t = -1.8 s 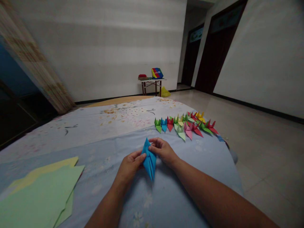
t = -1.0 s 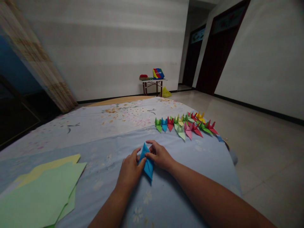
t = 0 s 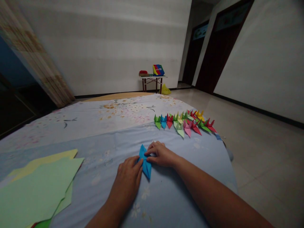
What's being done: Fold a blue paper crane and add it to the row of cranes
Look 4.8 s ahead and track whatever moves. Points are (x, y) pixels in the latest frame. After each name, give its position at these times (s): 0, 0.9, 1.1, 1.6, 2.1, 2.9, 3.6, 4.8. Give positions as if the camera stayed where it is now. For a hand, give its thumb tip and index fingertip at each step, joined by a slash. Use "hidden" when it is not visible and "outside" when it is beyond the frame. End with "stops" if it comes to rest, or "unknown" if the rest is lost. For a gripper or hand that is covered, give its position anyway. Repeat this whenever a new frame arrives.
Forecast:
left hand: (140, 169)/(145, 161) (140, 172)/(146, 162) (140, 173)/(147, 162) (140, 173)/(147, 163) (142, 174)/(150, 164) stops
right hand: (147, 161)/(144, 156) (146, 163)/(144, 157) (146, 163)/(144, 156) (149, 159)/(143, 156) (148, 158)/(144, 156) (145, 148)/(146, 154) (144, 149)/(141, 146) (145, 150)/(143, 150)

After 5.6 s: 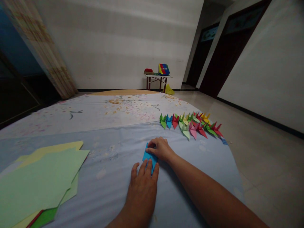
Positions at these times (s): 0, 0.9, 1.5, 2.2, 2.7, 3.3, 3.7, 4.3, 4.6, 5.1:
left hand: (149, 180)/(158, 166) (151, 177)/(153, 160) (150, 176)/(153, 161) (151, 176)/(154, 161) (151, 175)/(154, 160) (151, 174)/(155, 160) (151, 174)/(155, 160) (150, 175)/(156, 161) (148, 177)/(157, 163) (147, 181)/(157, 167)
right hand: (146, 151)/(148, 148) (143, 153)/(149, 146) (146, 147)/(148, 146) (148, 143)/(149, 143) (154, 148)/(151, 148) (152, 150)/(149, 148) stops

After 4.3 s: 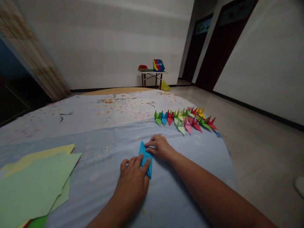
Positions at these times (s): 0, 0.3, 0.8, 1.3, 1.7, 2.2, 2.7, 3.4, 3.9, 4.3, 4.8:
left hand: (145, 174)/(151, 159) (143, 175)/(152, 161) (142, 180)/(152, 165) (139, 184)/(155, 166) (140, 183)/(153, 167) (135, 166)/(143, 156) (136, 169)/(145, 158) (140, 165)/(144, 156) (140, 165)/(144, 157) (142, 163)/(147, 153) (143, 162)/(147, 149)

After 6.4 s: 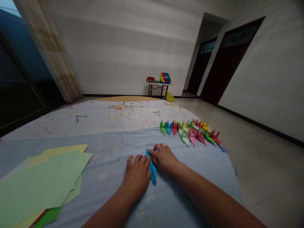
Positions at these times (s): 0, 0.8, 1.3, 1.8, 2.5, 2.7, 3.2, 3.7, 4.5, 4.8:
left hand: (148, 168)/(153, 159) (146, 168)/(147, 158) unknown

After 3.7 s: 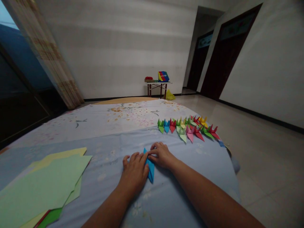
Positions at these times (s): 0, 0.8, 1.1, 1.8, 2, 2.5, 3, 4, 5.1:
left hand: (147, 165)/(149, 154) (153, 168)/(149, 157) (152, 169)/(149, 157) (152, 169)/(149, 157) (152, 169)/(149, 157) (149, 165)/(149, 156) (144, 168)/(148, 157) (154, 188)/(149, 158) (141, 159)/(141, 158)
right hand: (148, 158)/(146, 155) (149, 155)/(145, 149) (148, 155)/(144, 150) (152, 152)/(146, 148) (151, 153)/(144, 150) (153, 153)/(148, 149) (151, 166)/(148, 157) (151, 176)/(148, 157) (152, 162)/(152, 156)

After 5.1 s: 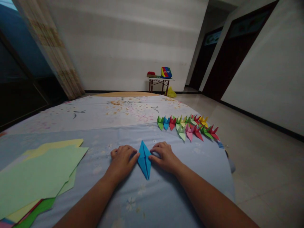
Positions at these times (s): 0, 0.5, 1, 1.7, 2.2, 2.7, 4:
left hand: (138, 154)/(138, 153) (142, 158)/(145, 152) (143, 158)/(146, 153) (142, 168)/(145, 163) (138, 168)/(142, 167) (139, 168)/(141, 168) (140, 178)/(143, 167)
right hand: (149, 158)/(149, 152) (148, 161)/(154, 163) (148, 172)/(144, 163) (146, 168)/(145, 162) (143, 170)/(143, 164) (144, 168)/(144, 165) (142, 162)/(147, 162)

